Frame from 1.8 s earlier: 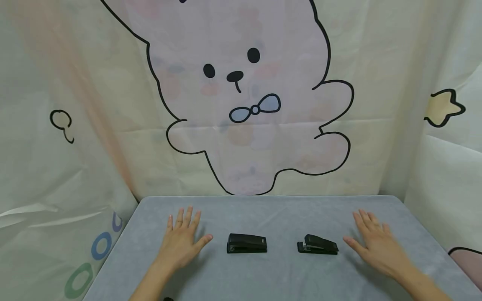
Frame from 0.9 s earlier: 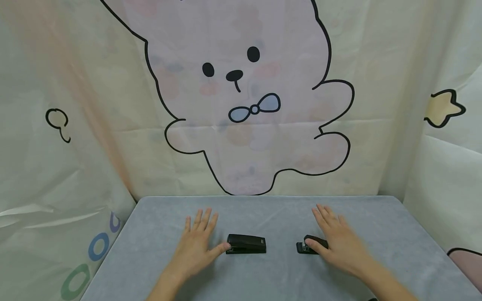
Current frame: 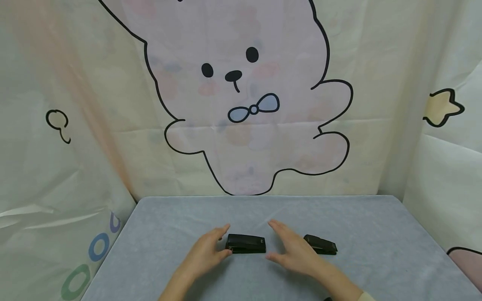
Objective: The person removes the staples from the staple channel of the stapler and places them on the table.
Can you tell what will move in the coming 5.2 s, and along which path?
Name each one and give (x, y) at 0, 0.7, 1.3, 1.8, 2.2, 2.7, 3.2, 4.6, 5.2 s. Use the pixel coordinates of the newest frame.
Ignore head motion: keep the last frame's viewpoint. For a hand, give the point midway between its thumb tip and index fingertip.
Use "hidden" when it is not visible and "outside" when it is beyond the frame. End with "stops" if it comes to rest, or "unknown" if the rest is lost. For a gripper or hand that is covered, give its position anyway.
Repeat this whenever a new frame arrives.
black stapler: (246, 244) (246, 244) (247, 247) (252, 254) (257, 263) (262, 270) (260, 271) stops
left hand: (234, 241) (235, 243) (237, 247) (241, 256) (245, 267) (250, 274) (244, 272) (245, 278) (245, 279)
right hand: (270, 239) (263, 247) (266, 249) (271, 258) (278, 267) (283, 275) (271, 272) (250, 273) (256, 266)

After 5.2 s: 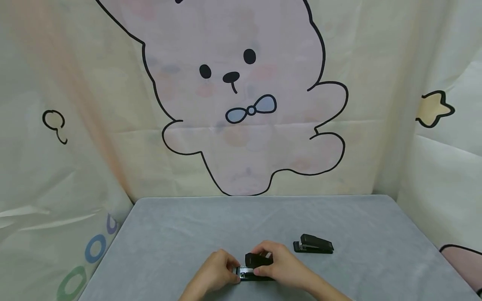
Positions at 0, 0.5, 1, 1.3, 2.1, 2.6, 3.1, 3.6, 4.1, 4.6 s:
black stapler: (256, 269) (260, 270) (263, 272) (264, 272) (267, 271) (273, 270) (277, 271) stops
right hand: (254, 266) (263, 263) (274, 259) (280, 259) (289, 258) (301, 261) (309, 265) (314, 271) (315, 273) (316, 267)

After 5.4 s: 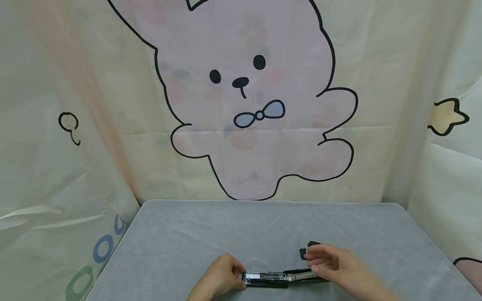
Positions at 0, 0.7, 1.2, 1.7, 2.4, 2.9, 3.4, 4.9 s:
black stapler: (285, 278) (274, 279) (263, 279) (299, 275) (300, 274) (303, 275) (299, 275) (275, 280)
silver strip of staples: (253, 276) (253, 276) (253, 276) (253, 276) (253, 276) (253, 274) (252, 275) (278, 263)
right hand: (314, 259) (282, 277) (270, 285) (264, 285) (261, 283) (261, 278) (256, 279) (286, 265)

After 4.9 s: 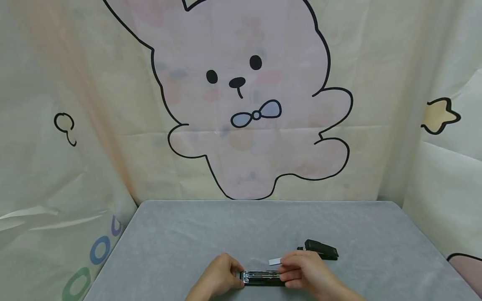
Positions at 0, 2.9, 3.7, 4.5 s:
black stapler: (273, 278) (283, 276) stops
silver strip of staples: (276, 262) (367, 270) stops
right hand: (284, 264) (376, 273) (379, 269) (350, 264)

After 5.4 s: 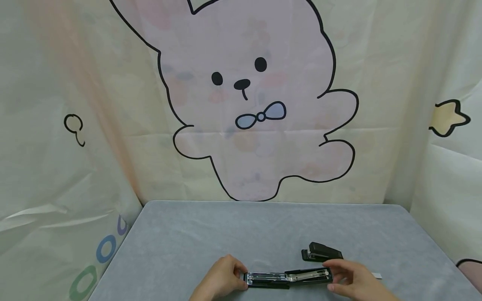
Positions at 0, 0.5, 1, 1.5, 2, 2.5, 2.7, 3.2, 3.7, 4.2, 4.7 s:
black stapler: (288, 278) (287, 278) (288, 279) (288, 275) (276, 264) (262, 254) (254, 251) (234, 246) (222, 242) (220, 246) (218, 252)
left hand: (251, 285) (250, 286) (252, 286) (247, 281) (235, 270) (218, 260) (210, 257) (192, 252) (184, 253) (184, 257) (183, 252)
right hand: (332, 277) (329, 276) (328, 277) (324, 274) (306, 265) (285, 255) (275, 252) (253, 246) (241, 248) (241, 251) (248, 248)

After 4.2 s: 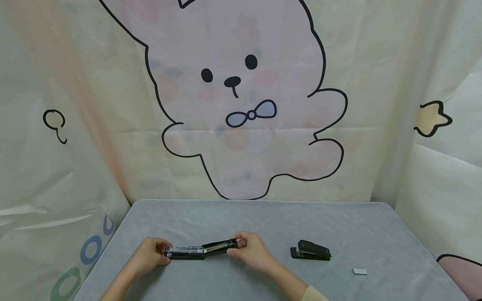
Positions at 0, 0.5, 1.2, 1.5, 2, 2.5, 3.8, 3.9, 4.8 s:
left hand: (173, 257) (172, 251) (198, 233) (222, 234) (253, 232) (274, 235) (307, 247) stops
right hand: (230, 249) (238, 246) (262, 242) (278, 243) (303, 245) (326, 248) (330, 253) stops

